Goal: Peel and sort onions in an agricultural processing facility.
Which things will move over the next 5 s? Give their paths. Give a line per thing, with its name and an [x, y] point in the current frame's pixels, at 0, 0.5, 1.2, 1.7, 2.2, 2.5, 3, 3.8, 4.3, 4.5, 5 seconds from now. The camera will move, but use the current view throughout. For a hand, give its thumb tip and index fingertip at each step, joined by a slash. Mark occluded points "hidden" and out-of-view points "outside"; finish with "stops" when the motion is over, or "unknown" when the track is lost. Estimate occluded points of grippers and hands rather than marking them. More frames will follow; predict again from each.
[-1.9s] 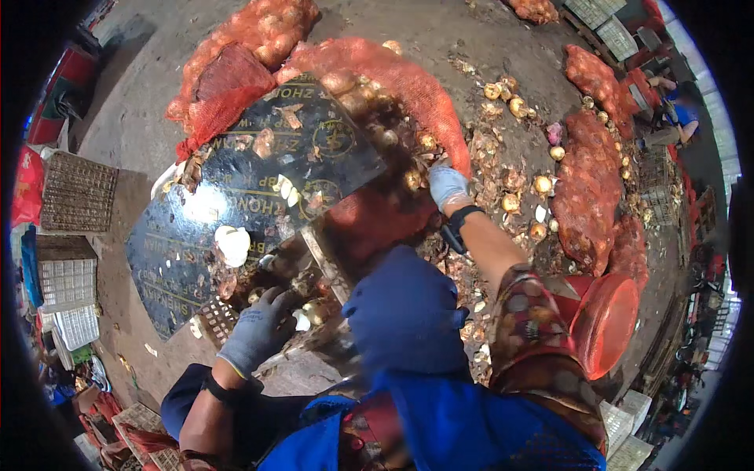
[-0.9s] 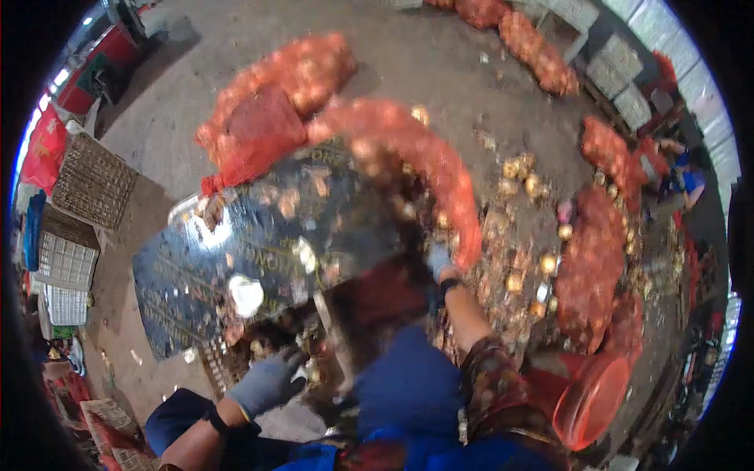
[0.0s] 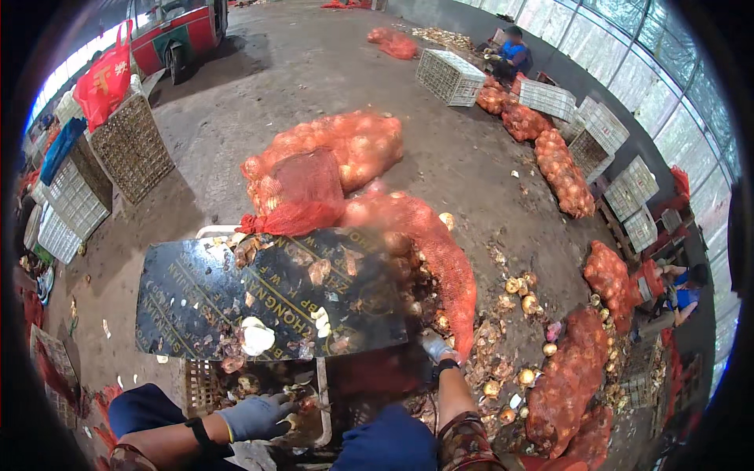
yellow onion: hidden hidden hidden [269, 324] [223, 332] [233, 328] [244, 333] [248, 336] [248, 333] stops
curved paring knife: hidden hidden [477, 308] [295, 286] [250, 327] [253, 331] [257, 338] [259, 327] [278, 313] [302, 246] [272, 309]
left hand: [291, 427]/[295, 407] [291, 418]/[299, 399] [302, 404]/[308, 380] [254, 351]/[262, 297] [236, 359]/[229, 328] [242, 342]/[227, 314] [253, 354]/[229, 306] [258, 357]/[234, 308] [255, 345]/[236, 308] [253, 346]/[233, 307] [261, 350]/[237, 306]
right hand: [418, 347]/[421, 337] [424, 341]/[421, 340] [465, 326]/[449, 312] [312, 322]/[285, 299] [234, 357]/[239, 340] [273, 333]/[272, 330] [270, 363]/[273, 345] [271, 352]/[275, 346] [274, 352]/[286, 330] [287, 323]/[287, 285] [287, 357]/[296, 346]

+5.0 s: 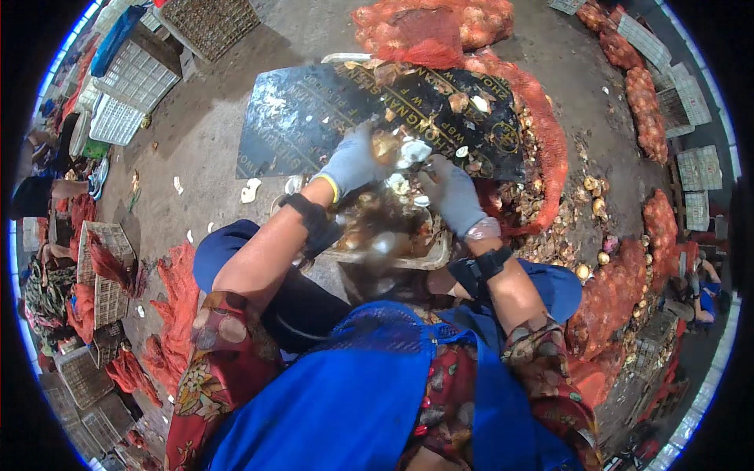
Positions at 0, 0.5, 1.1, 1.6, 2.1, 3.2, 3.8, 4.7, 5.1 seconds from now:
yellow onion: [384, 147] [385, 149] [390, 146] [375, 151] [382, 149] [359, 156] [389, 152] [365, 155] [356, 157]
curved paring knife: [438, 119] [391, 158] [397, 162] [385, 159] [394, 154] hidden hidden [418, 118] [382, 161]
left hand: [395, 169]/[371, 126] [390, 171]/[369, 126] [395, 166]/[381, 122] [383, 176]/[366, 131] [388, 169]/[373, 129] [363, 180]/[343, 133] [401, 175]/[382, 131] [370, 173]/[355, 130] [364, 179]/[340, 131]
right hand: [424, 176]/[432, 167] [397, 180]/[405, 170] [403, 188]/[403, 183] [390, 184]/[392, 171] [390, 180]/[392, 169] [380, 179]/[381, 183] [410, 154]/[404, 149] [398, 141]/[397, 136] [393, 181]/[398, 172]

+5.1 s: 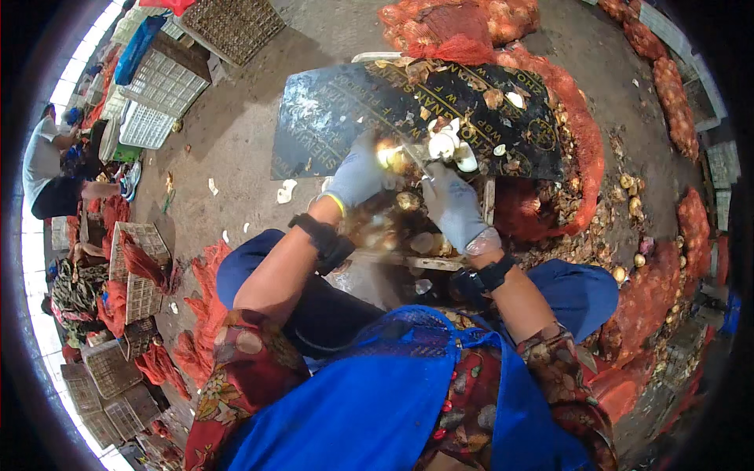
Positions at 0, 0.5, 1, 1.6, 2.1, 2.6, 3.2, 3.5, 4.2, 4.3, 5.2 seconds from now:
yellow onion: [391, 157] [391, 158] [392, 157] [410, 147] [418, 147] [405, 149] [420, 131] [405, 134] [406, 140] [401, 139] [364, 50]
curved paring knife: [417, 161] [405, 172] [407, 178] [438, 168] [436, 166] [421, 173] [436, 158] [421, 153] [425, 117] [438, 113] [479, 60]
left hand: [400, 179]/[374, 131] [399, 179]/[374, 135] [398, 183]/[367, 141] [418, 173]/[392, 125] [427, 168]/[403, 117] [418, 165]/[403, 124] [415, 151]/[398, 110] [410, 154]/[392, 113] [407, 158]/[393, 112] [408, 155]/[395, 117] [340, 47]/[382, 39]
right hand: [429, 181]/[434, 172] [410, 190]/[416, 184] [410, 190]/[416, 182] [439, 186]/[443, 187] [442, 194]/[446, 183] [432, 193]/[433, 189] [432, 184]/[436, 184] [423, 178]/[427, 176] [421, 138]/[429, 123] [425, 143]/[430, 131] [467, 92]/[469, 87]

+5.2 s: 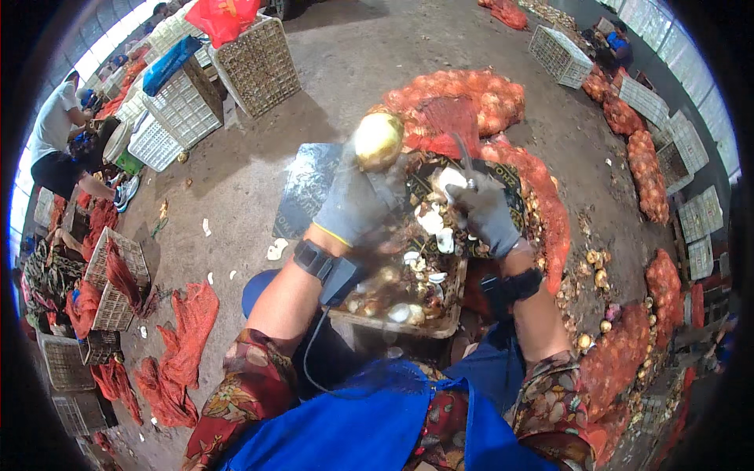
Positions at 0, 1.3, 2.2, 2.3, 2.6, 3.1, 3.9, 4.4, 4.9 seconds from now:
yellow onion: [377, 140] [392, 152] [403, 160] [405, 160] [404, 161] [417, 169] [423, 181] [440, 200] [426, 198]
curved paring knife: [464, 159] [436, 171] [431, 179] [432, 177] [448, 173] [445, 182] [458, 157] [508, 157] [503, 162]
left hand: [359, 135]/[392, 134] [378, 144]/[413, 152] [390, 157]/[422, 165] [392, 158]/[423, 167] [396, 151]/[421, 159] [405, 157]/[433, 161] [429, 183]/[443, 174] [429, 194]/[454, 188] [435, 212]/[445, 192]
right hand: [451, 185]/[454, 180] [457, 195]/[459, 181] [449, 200]/[452, 181] [447, 201]/[452, 182] [442, 209]/[441, 200] [454, 203]/[459, 185] [449, 194]/[462, 169] [486, 185]/[475, 181] [500, 185]/[492, 179]

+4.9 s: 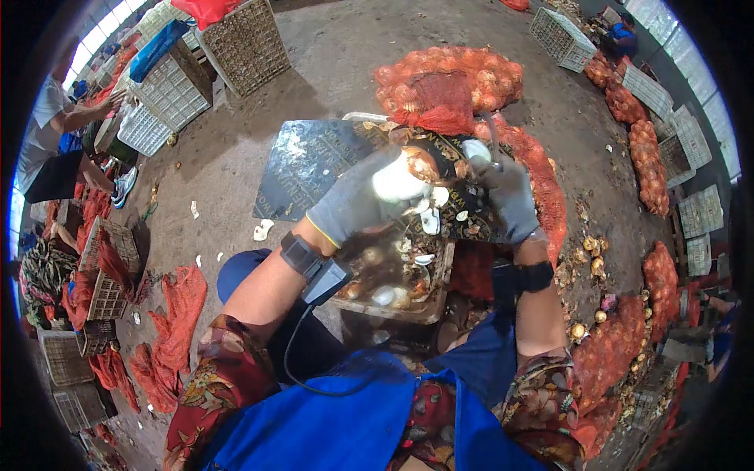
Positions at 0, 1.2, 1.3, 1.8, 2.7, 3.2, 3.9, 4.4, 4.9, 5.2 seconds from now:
yellow onion: [405, 177] [414, 190] [410, 179] [401, 163] [418, 181] [417, 190] [404, 166] [399, 164] [400, 167] [406, 180]
curved paring knife: [492, 139] [498, 149] [503, 144] [457, 157] [468, 138] [452, 154] [438, 171] [425, 178] [443, 171] [473, 158]
left hand: [415, 191]/[427, 170] [414, 168]/[428, 172] [418, 178]/[421, 162] [397, 166]/[408, 149] [409, 163]/[427, 160] [424, 219]/[426, 173] [392, 144]/[420, 145] [406, 169]/[410, 153] [401, 185]/[407, 160] [414, 200]/[418, 171]
right hand: [489, 164]/[480, 157] [484, 160]/[462, 160] [488, 157]/[469, 154] [440, 200]/[448, 177] [454, 167]/[446, 151] [433, 198]/[432, 162] [441, 190]/[445, 168] [439, 201]/[443, 183] [432, 197]/[423, 197] [460, 172]/[446, 179]

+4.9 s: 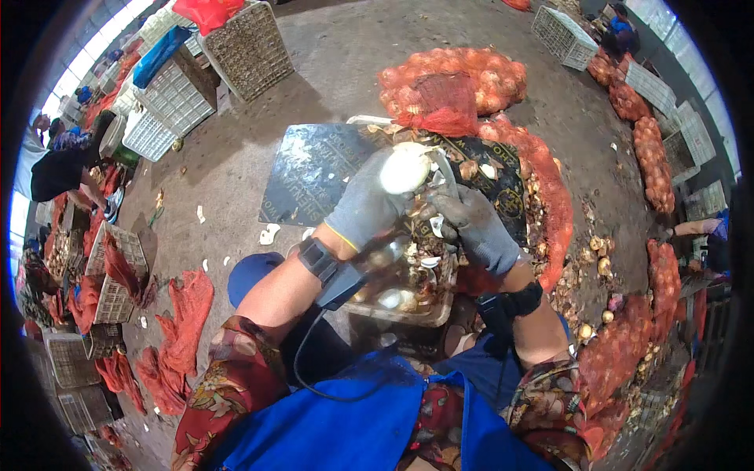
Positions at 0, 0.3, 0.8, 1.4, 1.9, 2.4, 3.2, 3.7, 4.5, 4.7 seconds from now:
yellow onion: [405, 170] [411, 183] [418, 201] [415, 197] [415, 204] [426, 196] [406, 192] [414, 204] [413, 198] [407, 191]
curved paring knife: [448, 173] [478, 159] [454, 162] [454, 151] [456, 156] [490, 150] [467, 164] [444, 184] [490, 151] [536, 142]
left hand: [406, 188]/[413, 162] [420, 203]/[424, 174] [421, 203]/[431, 192] [420, 189]/[433, 183] [419, 219]/[432, 196] [418, 172]/[440, 172] [409, 204]/[418, 175] [414, 205]/[428, 183] [422, 206]/[432, 189] [406, 181]/[433, 179]
right hand: [437, 199]/[429, 200] [465, 174]/[451, 181] [436, 189]/[431, 180] [441, 179]/[430, 171] [441, 196]/[438, 185] [478, 183]/[458, 179] [464, 200]/[467, 179] [448, 211]/[441, 175] [467, 185]/[459, 189] [520, 162]/[508, 168]

